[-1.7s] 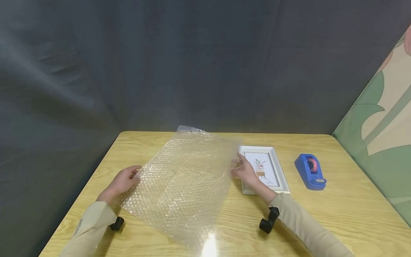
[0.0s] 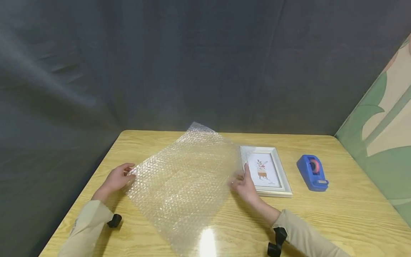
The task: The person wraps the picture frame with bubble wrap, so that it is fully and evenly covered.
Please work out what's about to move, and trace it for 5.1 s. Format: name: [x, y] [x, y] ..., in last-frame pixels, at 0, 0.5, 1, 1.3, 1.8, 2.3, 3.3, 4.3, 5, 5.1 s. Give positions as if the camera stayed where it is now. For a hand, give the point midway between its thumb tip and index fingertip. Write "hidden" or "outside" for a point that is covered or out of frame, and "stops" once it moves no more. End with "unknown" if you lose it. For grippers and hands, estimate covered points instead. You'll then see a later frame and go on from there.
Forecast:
white picture frame: [264, 171] [264, 171] [264, 171] [264, 171] [264, 171] [264, 171] [272, 175] [279, 190] [285, 191] [285, 192]
left hand: [140, 170] [140, 170] [140, 164] [160, 158] [215, 158] [247, 167] [258, 185] [261, 187] stops
right hand: [244, 173] [244, 176] [249, 170] [259, 167] [283, 165] [290, 168] [293, 176] [298, 186] [304, 187] [306, 187]

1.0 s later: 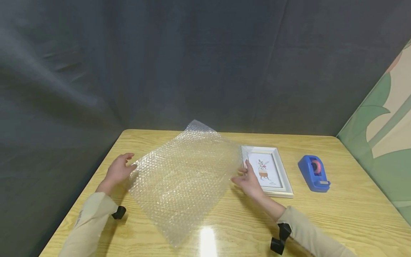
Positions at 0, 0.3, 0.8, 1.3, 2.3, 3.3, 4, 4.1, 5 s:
white picture frame: [265, 171] [265, 171] [265, 171] [265, 171] [267, 173] [273, 187] [278, 189] [279, 189] [273, 184]
left hand: [140, 159] [158, 154] [212, 155] [243, 165] [254, 183] [257, 185] [260, 185] [260, 185] [255, 175]
right hand: [245, 168] [255, 166] [279, 164] [287, 167] [290, 175] [294, 185] [300, 186] [302, 186] [297, 183]

